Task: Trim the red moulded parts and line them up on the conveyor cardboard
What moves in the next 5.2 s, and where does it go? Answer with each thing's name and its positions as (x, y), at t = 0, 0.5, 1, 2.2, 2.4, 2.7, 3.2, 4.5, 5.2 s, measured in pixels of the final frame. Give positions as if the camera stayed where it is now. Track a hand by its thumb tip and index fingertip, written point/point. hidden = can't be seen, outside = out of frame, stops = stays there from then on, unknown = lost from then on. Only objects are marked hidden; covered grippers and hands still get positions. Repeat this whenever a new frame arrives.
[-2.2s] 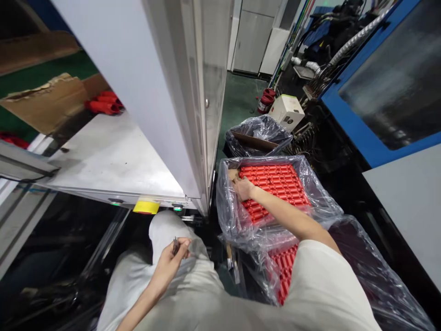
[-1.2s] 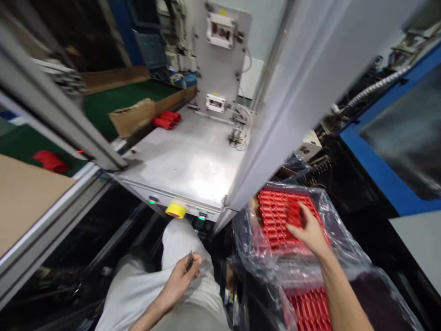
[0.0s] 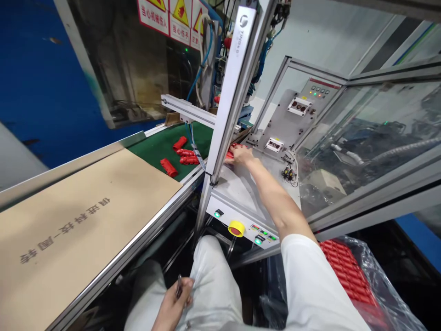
small metal trimming knife: (179, 288) (181, 284) (183, 282) (213, 280) (220, 275) (231, 279) (245, 284) (167, 280) (231, 274)
bunch of red moulded parts: hidden hidden hidden hidden (314, 254) (309, 246) (310, 244) (226, 163) hidden
left hand: (193, 280)/(194, 286) (196, 277)/(196, 282) (197, 275)/(197, 281) (227, 283)/(219, 286) (235, 277)/(227, 279) (247, 282)/(237, 285) (259, 284)/(250, 288) (181, 273)/(184, 275) (245, 286)/(234, 280)
right hand: (226, 159)/(231, 150) (223, 157)/(231, 151) (223, 159)/(226, 150) (323, 275)/(322, 270) unknown

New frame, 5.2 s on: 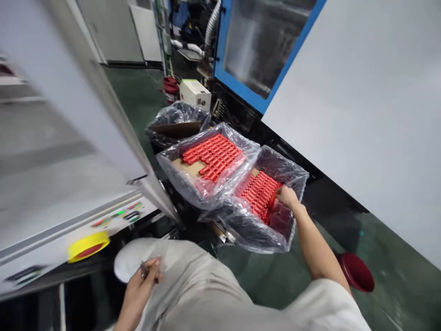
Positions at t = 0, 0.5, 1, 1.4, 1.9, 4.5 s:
small metal trimming knife: (144, 269) (171, 238) (182, 226) (189, 227) (186, 229) (184, 238)
left hand: (160, 261)/(159, 259) (186, 228)/(178, 236) (196, 217)/(188, 227) (201, 219)/(193, 232) (198, 222)/(191, 234) (196, 228)/(195, 233)

